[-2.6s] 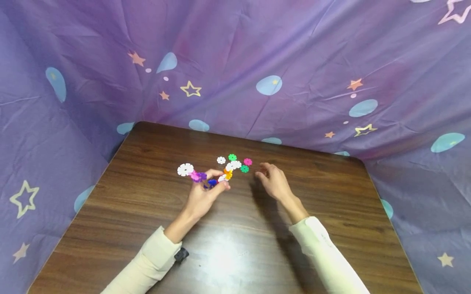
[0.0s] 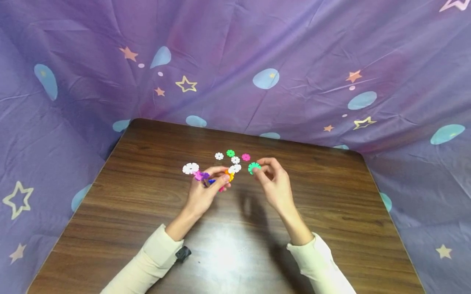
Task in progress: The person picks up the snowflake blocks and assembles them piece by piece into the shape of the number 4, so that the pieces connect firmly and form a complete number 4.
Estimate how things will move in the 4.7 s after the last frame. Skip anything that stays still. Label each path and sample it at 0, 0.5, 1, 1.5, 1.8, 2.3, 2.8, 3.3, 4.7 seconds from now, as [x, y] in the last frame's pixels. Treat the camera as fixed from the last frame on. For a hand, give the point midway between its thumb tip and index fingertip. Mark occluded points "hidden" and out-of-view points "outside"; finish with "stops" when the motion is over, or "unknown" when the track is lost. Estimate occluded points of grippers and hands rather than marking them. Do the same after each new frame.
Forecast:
teal green snowflake block: [254, 168] [252, 165] [246, 164] [243, 162] [241, 162] [240, 162] [234, 161] [235, 163] [236, 174]
left hand: [236, 173] [238, 174] [239, 174] [240, 172] [240, 172] [235, 170] [231, 170] [231, 172] [231, 182]
right hand: [262, 165] [260, 161] [255, 161] [252, 161] [250, 161] [254, 156] [256, 171] [258, 180] [252, 155]

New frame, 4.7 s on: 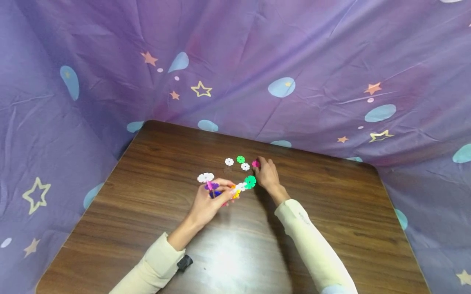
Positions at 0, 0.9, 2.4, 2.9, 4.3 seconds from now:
teal green snowflake block: [250, 182] [253, 183] [253, 180] [252, 175] [246, 170]
pink snowflake block: [255, 164] [262, 177] [267, 174] [264, 170] [253, 163]
left hand: [242, 189] [246, 189] [248, 186] [246, 181] [244, 177]
right hand: [262, 162] [269, 177] [271, 171] [270, 168] [260, 159]

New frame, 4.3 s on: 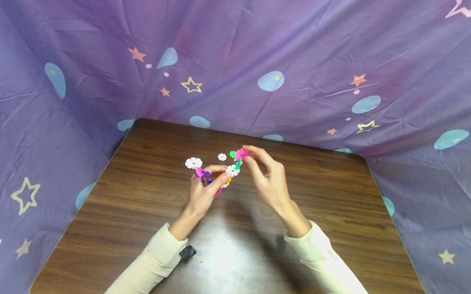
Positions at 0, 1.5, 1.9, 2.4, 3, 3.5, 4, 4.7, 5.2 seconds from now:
white snowflake block: [237, 160] [237, 160] [237, 160] [235, 162] [240, 179] [245, 174] [245, 177] [244, 175] [240, 172]
right hand: [251, 152] [253, 169] [250, 165] [248, 165] [247, 179] [250, 176] [251, 178] [252, 175] [248, 171]

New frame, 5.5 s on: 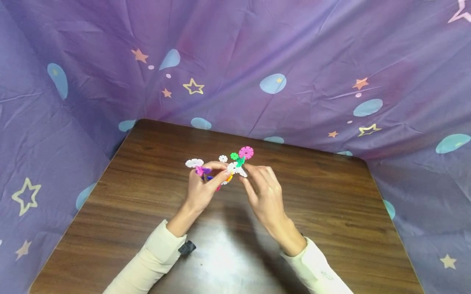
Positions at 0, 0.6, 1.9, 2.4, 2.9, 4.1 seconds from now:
pink snowflake block: [246, 153] [241, 153] [238, 155] [239, 158] [240, 158] [236, 152]
white snowflake block: [242, 172] [236, 174] [231, 176] [233, 178] [233, 179] [230, 172]
right hand: [249, 171] [254, 175] [236, 172] [234, 167] [237, 174] [246, 173]

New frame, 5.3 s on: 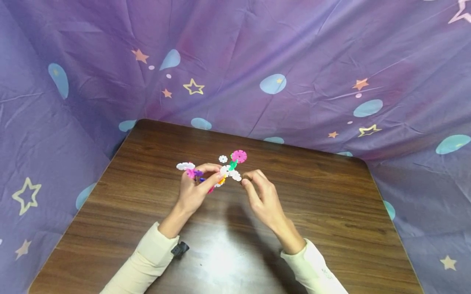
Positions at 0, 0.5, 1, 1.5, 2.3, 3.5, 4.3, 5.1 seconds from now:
multicolored snowflake block assembly: [208, 177] [212, 173] [229, 159] [237, 156] [241, 150] [222, 151] [216, 153] [220, 156]
teal green snowflake block: [233, 165] [236, 164] [248, 167] [259, 165] [264, 163] [246, 161] [239, 162] [242, 166]
pink snowflake block: [239, 156] [244, 156] [258, 167] [268, 165] [275, 163] [257, 161] [251, 162] [253, 166]
white snowflake block: [235, 176] [236, 174] [239, 177] [246, 174] [251, 170] [233, 168] [228, 170] [231, 173]
left hand: [228, 173] [231, 170] [241, 165] [249, 153] [246, 166] [237, 160] [231, 161] [234, 163]
right hand: [248, 180] [246, 179] [242, 185] [245, 181] [250, 176] [250, 178] [250, 171] [248, 159]

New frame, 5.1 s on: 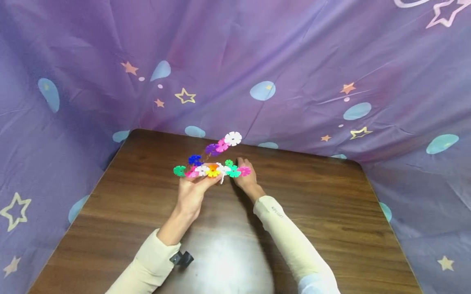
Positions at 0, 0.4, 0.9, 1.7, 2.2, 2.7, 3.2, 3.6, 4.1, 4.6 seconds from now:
pink snowflake block: [244, 171] [245, 174] [244, 174] [243, 175] [244, 178] [247, 178] [251, 179] hidden hidden hidden
light green snowflake block: [229, 163] [230, 165] hidden hidden [249, 163] [239, 167] [226, 173] [211, 170] [200, 169] [196, 166]
right hand: [242, 164] [238, 165] [244, 173] [250, 172] [259, 161] [251, 161] [242, 165] [238, 167] [233, 165] [233, 161]

